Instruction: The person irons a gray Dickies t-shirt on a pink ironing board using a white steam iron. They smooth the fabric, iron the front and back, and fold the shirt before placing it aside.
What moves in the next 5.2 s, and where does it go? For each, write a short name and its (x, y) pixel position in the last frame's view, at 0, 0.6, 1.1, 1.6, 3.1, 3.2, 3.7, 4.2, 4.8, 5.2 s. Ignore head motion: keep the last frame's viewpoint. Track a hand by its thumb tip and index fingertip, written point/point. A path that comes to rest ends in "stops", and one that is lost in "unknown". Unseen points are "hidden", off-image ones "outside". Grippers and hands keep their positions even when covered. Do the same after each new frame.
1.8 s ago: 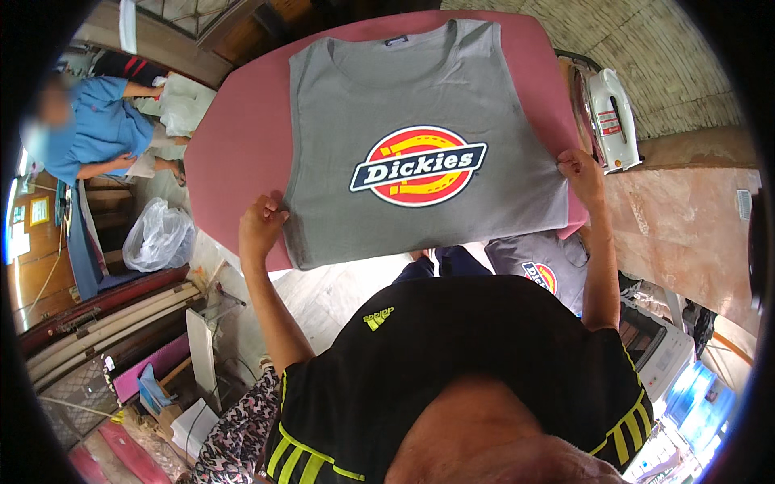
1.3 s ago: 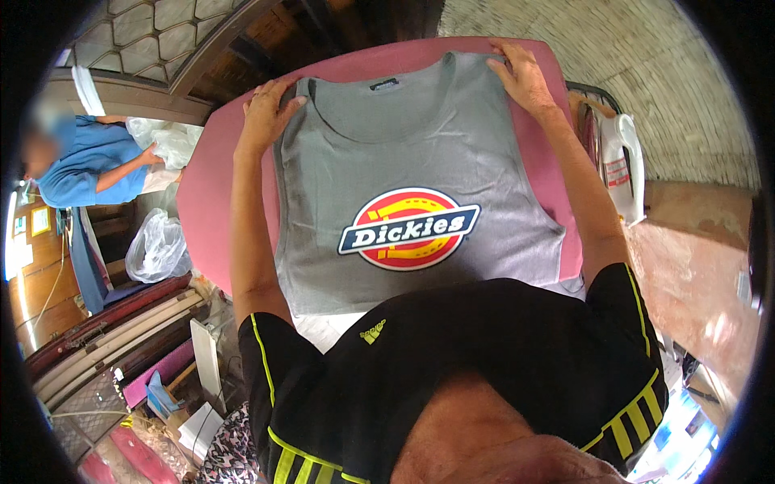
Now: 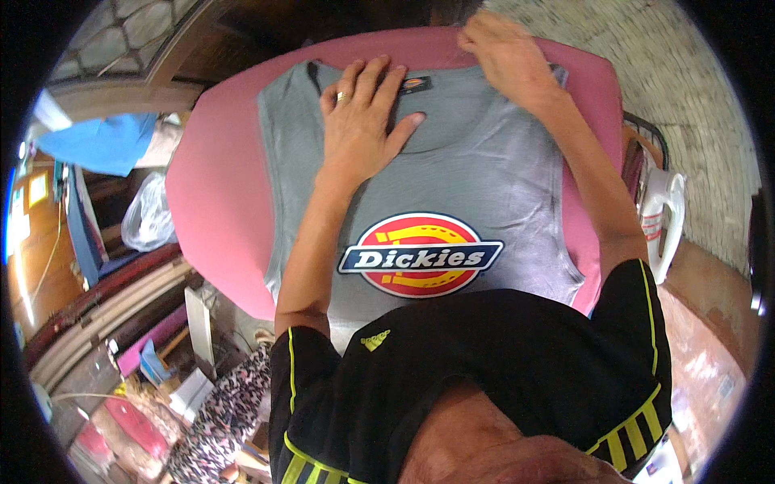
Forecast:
gray Dickies tank top: (418, 208) (423, 196) (430, 186) (428, 198) (407, 230) (398, 240) (402, 181) (436, 265) (446, 256) (446, 256)
white steam iron: (659, 221) (659, 221) (659, 221) (659, 221) (659, 221) (659, 221) (659, 221) (659, 221) (659, 221) (649, 234)
left hand: (418, 117)/(402, 69) (312, 80)/(313, 48) (289, 68)/(281, 68) (306, 249)/(299, 250) (305, 312)/(306, 310) (299, 317)/(301, 315) (289, 306)/(255, 289) (506, 292)/(519, 259) (550, 294)/(573, 266) (544, 274)/(558, 253)
right hand: (469, 42)/(468, 35) (537, 91)/(531, 66) (325, 65)/(315, 51) (326, 88)/(312, 73) (270, 258)/(272, 247) (263, 260)/(263, 250) (257, 296)/(246, 286) (570, 278)/(590, 263) (661, 243)/(677, 242) (669, 209)/(669, 198)

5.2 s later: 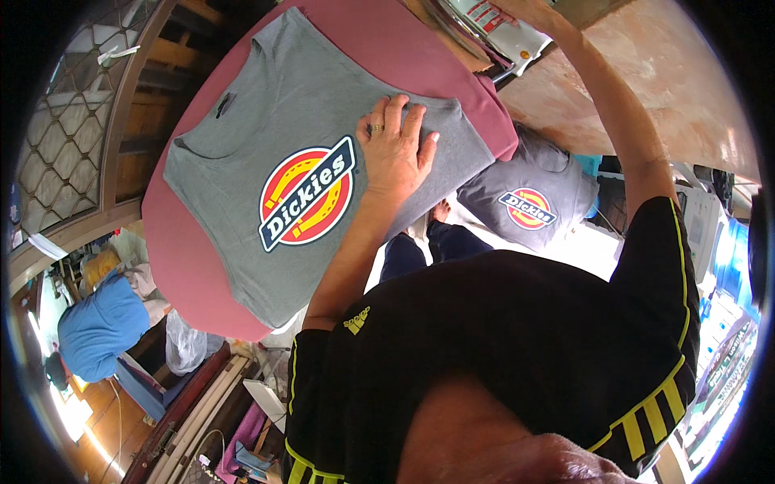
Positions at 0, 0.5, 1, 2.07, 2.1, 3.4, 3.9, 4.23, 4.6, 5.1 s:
gray Dickies tank top: (298, 175) (298, 175) (298, 175) (292, 166) (290, 166) (285, 165) (285, 165) (297, 164) (310, 159) (306, 166)
white steam iron: (499, 27) (442, 174) (447, 157) (325, 50) (328, 46) (322, 45) (312, 58) (334, 57) (364, 84) (348, 89)
left hand: (433, 136)/(421, 109) (341, 89)/(353, 70) (342, 84)/(334, 53) (281, 24)/(275, 27) (280, 25)/(274, 27) (264, 34)/(264, 33) (262, 33)/(263, 34) (262, 35)/(265, 32) (260, 29)/(262, 29) (259, 30)/(258, 29)
right hand: outside (466, 183)/(469, 146) (468, 171)/(471, 139) (322, 17)/(316, 0) (318, 13)/outside (298, 10)/outside (307, 24)/(298, 0) (302, 27)/(311, 1) (335, 56)/(346, 31) (336, 73)/(335, 37)

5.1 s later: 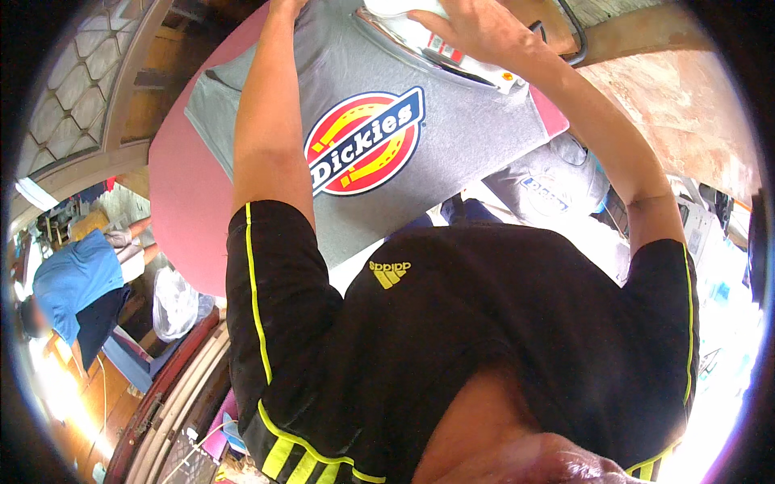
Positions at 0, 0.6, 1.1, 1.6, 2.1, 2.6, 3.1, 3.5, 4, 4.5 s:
white steam iron: (438, 42) (442, 27) outside outside (306, 25) (289, 44) (289, 51) (299, 44) stops
left hand: outside outside (248, 30)/(234, 22) (214, 71)/(206, 76) (215, 69)/(210, 81) outside outside/(252, 9) outside/(253, 3) stops
right hand: (423, 24)/outside (437, 7)/outside outside outside (296, 20)/(295, 2) (256, 46)/(237, 39) (249, 52)/(240, 51) (258, 49)/(253, 46) (256, 48)/(255, 45) (256, 47)/(250, 47)

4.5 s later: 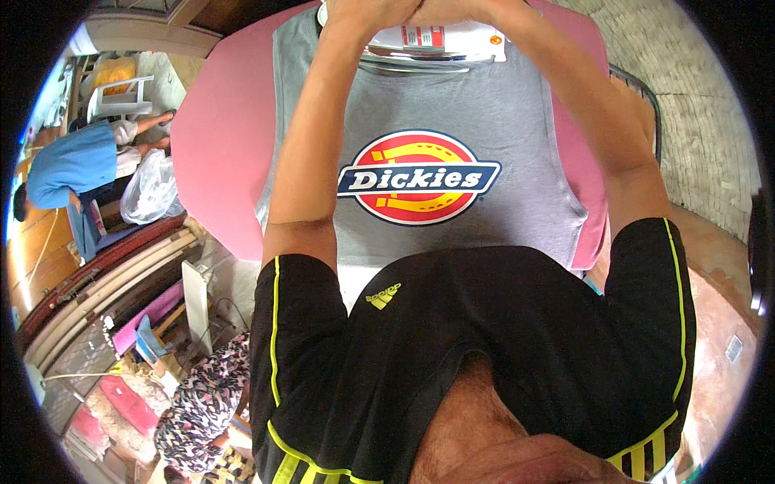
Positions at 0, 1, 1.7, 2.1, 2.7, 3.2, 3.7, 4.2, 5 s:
gray Dickies tank top: (418, 138) (418, 138) (418, 138) (420, 138) (431, 145) (435, 140) (433, 138) (440, 134) (431, 133)
white steam iron: (421, 41) (507, 76) (436, 81) (398, 77) (340, 56) (411, 72) (395, 94) (337, 65) (333, 65)
left hand: outside (358, 71)/(351, 50) (312, 36)/(308, 16) (308, 9)/(300, 10) (295, 15)/(301, 16) (290, 8)/(290, 15) (295, 1)/(292, 8) (287, 10)/(295, 6) outside
right hand: (384, 18)/(376, 12) (513, 72)/(523, 51) (427, 81)/(437, 52) (394, 76)/(402, 47) (308, 33)/(337, 13) (402, 69)/(411, 42) (381, 79)/(398, 52) (292, 30)/(324, 17) (287, 0)/outside

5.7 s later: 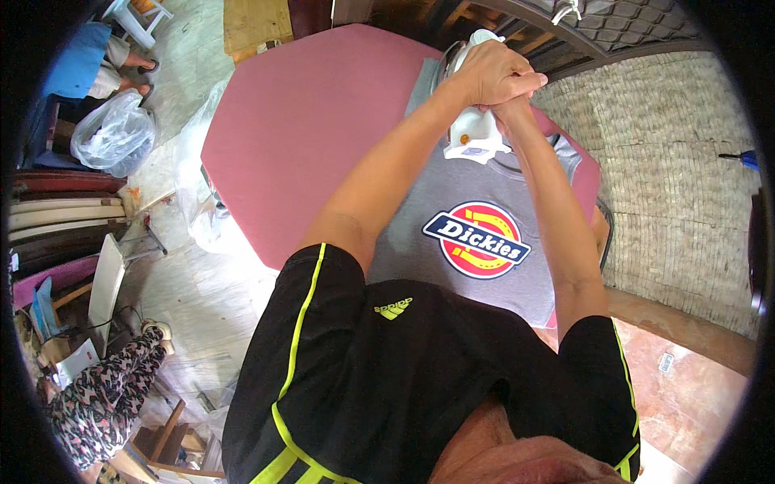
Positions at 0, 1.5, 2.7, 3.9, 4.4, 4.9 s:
gray Dickies tank top: (478, 208) (478, 208) (478, 208) (478, 208) (465, 210) (468, 220)
white steam iron: (475, 103) (492, 120) (470, 107) (486, 86) (476, 114) (445, 157)
left hand: (539, 85)/(522, 92) (549, 87)/(530, 87) (512, 64)/(505, 59) (428, 138)/(419, 105) (389, 161)/(375, 138) (324, 207)/(314, 210)
right hand: (478, 65)/(479, 60) (489, 111)/(482, 101) (464, 79)/(465, 66) (485, 53)/(485, 55) (471, 85)/(473, 78) (454, 153)/(459, 134)

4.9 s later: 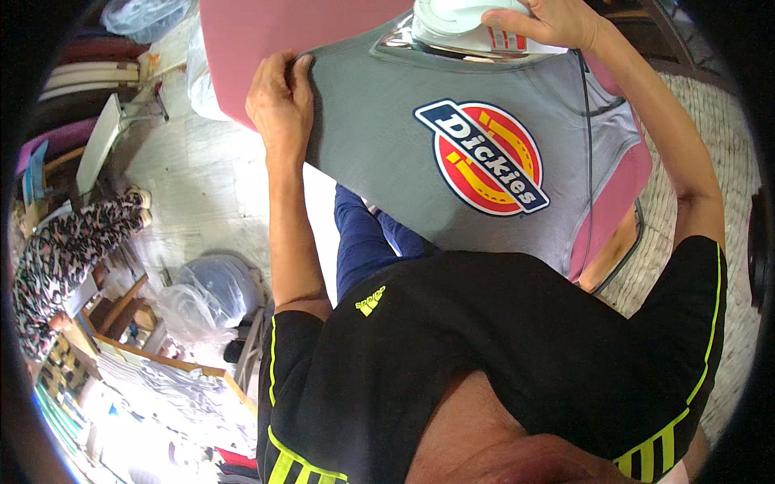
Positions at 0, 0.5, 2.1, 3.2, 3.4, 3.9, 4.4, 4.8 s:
white steam iron: (475, 29) (391, 47) (386, 41) (320, 93) (327, 104) (334, 124) (720, 239) (607, 174)
left hand: (307, 57)/(296, 59) (291, 98)/(279, 87) (282, 125)/(273, 135) (256, 180)/(273, 156) (245, 151)/(256, 133) (203, 152)/(220, 129) (527, 185)/(543, 141) (504, 68)/(526, 48)
right hand: (488, 25)/(501, 12) (400, 40)/(424, 18) (403, 33)/(417, 18) (325, 89)/(347, 58) (337, 111)/(345, 80) (335, 109)/(359, 76) unknown

